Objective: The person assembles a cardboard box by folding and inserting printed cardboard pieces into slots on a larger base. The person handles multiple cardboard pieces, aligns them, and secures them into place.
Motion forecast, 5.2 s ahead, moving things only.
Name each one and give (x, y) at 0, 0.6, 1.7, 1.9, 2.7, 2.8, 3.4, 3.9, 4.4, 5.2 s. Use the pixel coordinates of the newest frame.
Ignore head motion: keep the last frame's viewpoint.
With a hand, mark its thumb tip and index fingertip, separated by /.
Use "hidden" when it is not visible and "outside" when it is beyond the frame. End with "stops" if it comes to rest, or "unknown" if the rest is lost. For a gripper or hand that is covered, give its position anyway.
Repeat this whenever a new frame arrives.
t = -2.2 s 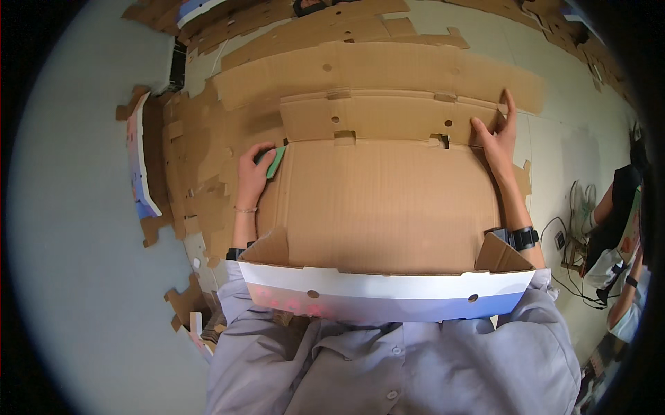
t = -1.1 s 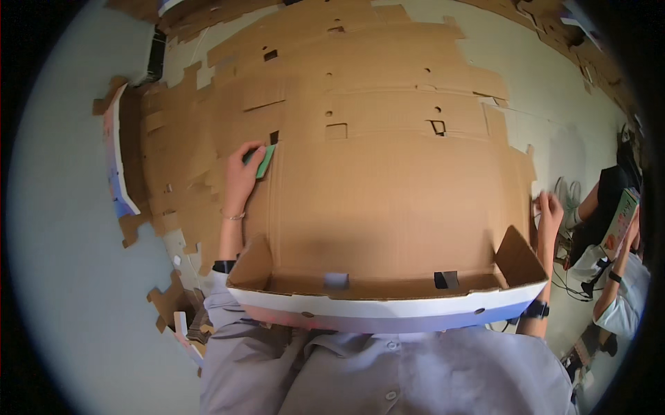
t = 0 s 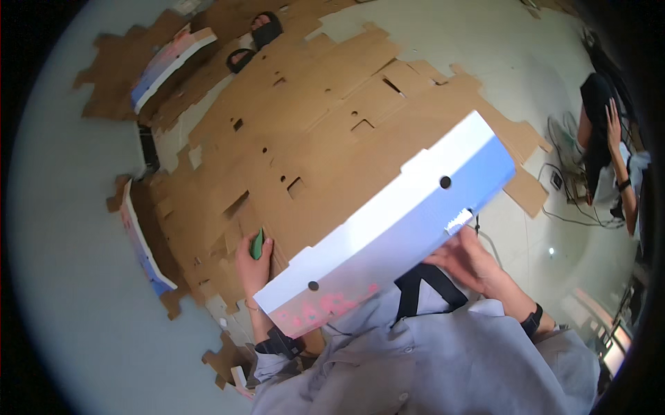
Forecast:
peach-printed cardboard box blank: (364, 182) (367, 126) outside (477, 23) (477, 23) (477, 23) (477, 23) (477, 23) (477, 23) hidden
peach-printed cardboard box blank: (296, 114) hidden (306, 151) (308, 159) (306, 149) (305, 150) (281, 162) (296, 148) (305, 178) (316, 136)
left hand: (270, 242)/(257, 236) (233, 245)/(227, 236) (297, 251)/(279, 230) (246, 282)/(236, 277) (243, 265)/(250, 250) (241, 262)/(246, 249) (260, 286)/(244, 280) (274, 269)/(247, 242) (257, 267)/(237, 261) (242, 196)/(228, 185)
right hand: (458, 231)/(441, 213) (395, 243)/(405, 209) (530, 11)/(527, 13) (478, 87)/(480, 93) (435, 104)/(418, 84) (442, 115)/(421, 92) (425, 209)/(412, 182) (416, 217)/(408, 187) (457, 185)/(464, 187) (424, 136)/(418, 143)

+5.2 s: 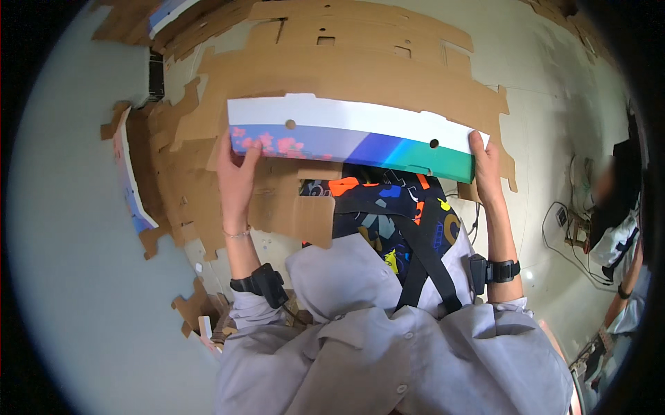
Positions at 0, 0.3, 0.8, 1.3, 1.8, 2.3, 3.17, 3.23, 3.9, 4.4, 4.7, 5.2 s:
peach-printed cardboard box blank: (359, 93) (360, 106) (358, 109) (358, 102) stops
left hand: (255, 141)/(240, 124) (282, 185)/(267, 164) (285, 189)/(249, 164) (288, 169)/(248, 135) (309, 182)/(257, 132) (306, 174)/(258, 135) stops
right hand: (472, 130)/(459, 135) (488, 132)/(472, 142) (492, 125)/(473, 133) (489, 130)/(470, 137) (487, 129)/(472, 136) (492, 129)/(472, 136) (488, 130)/(477, 127) (487, 130)/(476, 127) (488, 131)/(476, 129) (488, 131)/(476, 129) (494, 130)/(475, 136) (489, 132)/(476, 129)

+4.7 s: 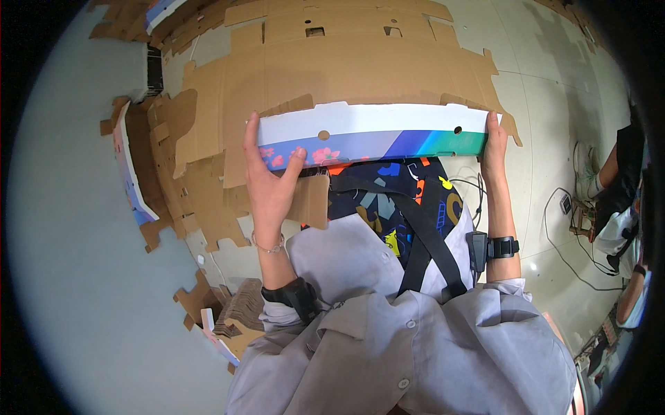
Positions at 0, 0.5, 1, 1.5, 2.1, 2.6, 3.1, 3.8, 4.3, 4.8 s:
peach-printed cardboard box blank: (357, 83) (358, 83) (357, 83) (357, 83) (360, 100) (362, 106) (357, 101) (365, 102) (360, 92) (361, 219)
right hand: (496, 111)/(476, 118) (491, 113)/(478, 112) (491, 113)/(475, 118) (491, 113)/(478, 112) (493, 134)/(474, 142) (474, 134)/(470, 116) (433, 172)/(437, 132) (418, 141)/(444, 139) (425, 95)/(436, 111) (479, 231)/(481, 226)

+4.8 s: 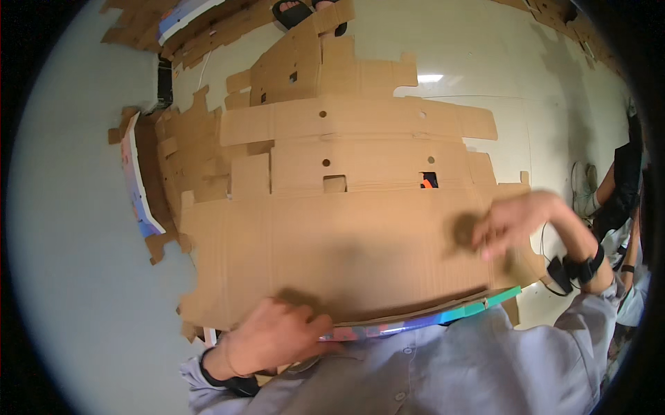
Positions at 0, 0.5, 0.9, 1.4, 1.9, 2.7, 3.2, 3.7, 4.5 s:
peach-printed cardboard box blank: (374, 244) (386, 226) (375, 201) (382, 195) (379, 200) (379, 197) (379, 196) (381, 199) (379, 202)
left hand: (329, 345)/(310, 326) (311, 325)/(315, 303) (245, 116)/(229, 99) (298, 113)/(284, 89) (332, 154)/(325, 127) (332, 148)/(319, 128) (331, 147)/(317, 129) stops
right hand: (480, 255)/(483, 250) (453, 80)/(464, 77) (470, 89)/(475, 86) (434, 89)/(443, 81) (438, 113)/(453, 98) (425, 150)/(426, 119) (428, 146)/(423, 114) (430, 141)/(423, 111) (430, 140)/(424, 111)

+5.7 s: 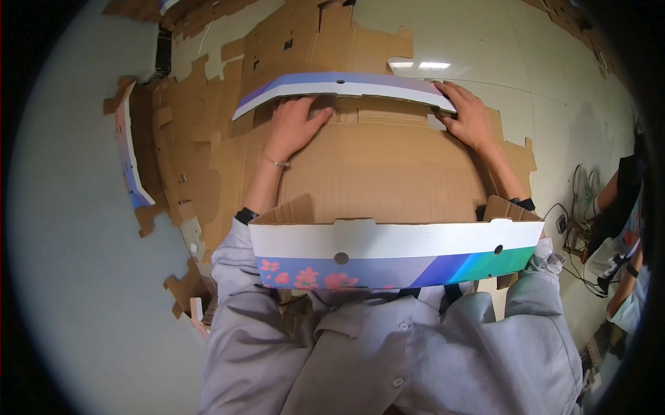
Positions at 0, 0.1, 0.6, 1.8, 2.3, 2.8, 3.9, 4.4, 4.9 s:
peach-printed cardboard box blank: (387, 178) (387, 178) (386, 178) (386, 179) (386, 181) (386, 184) (382, 170) (349, 145) (369, 140)
left hand: (330, 112)/(316, 100) (331, 113)/(316, 99) (330, 111)/(317, 98) (330, 111)/(317, 98) (327, 115)/(319, 97) (319, 108)/(311, 114) (187, 215)/(198, 183) (240, 173)/(250, 157) (249, 153)/(268, 150)
right hand: (442, 113)/(440, 84) (442, 113)/(441, 84) (443, 114)/(441, 84) (442, 112)/(442, 85) (437, 104)/(446, 90) (436, 117)/(438, 88) (559, 189)/(546, 167) (522, 137)/(500, 134) (511, 148)/(498, 153)

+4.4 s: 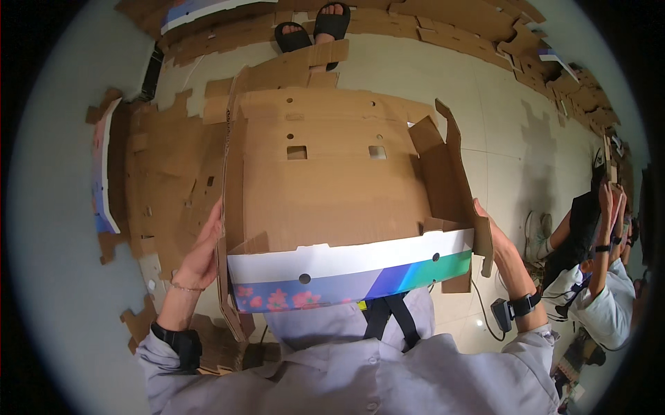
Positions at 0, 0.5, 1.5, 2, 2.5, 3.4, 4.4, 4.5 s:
peach-printed cardboard box blank: (338, 207) (352, 204) (522, 76) (507, 91) stops
flat brown cardboard box blank: (286, 73) (286, 73) (278, 132) (278, 138) (295, 135) (344, 148) (324, 161) (328, 160)
left hand: (219, 218)/(226, 202) (230, 199)/(245, 199) (302, 202)/(293, 182) (301, 189)/(282, 172) (334, 180)/(328, 168) (215, 197)/(226, 194) (206, 218)/(209, 208) (202, 225)/(204, 214)
right hand: (473, 195)/(454, 193) (462, 204)/(451, 209) (589, 159)/(581, 146) (488, 120)/(480, 118) (406, 148)/(399, 148) (501, 192)/(503, 188) (473, 148)/(446, 143) (449, 151)/(433, 143)

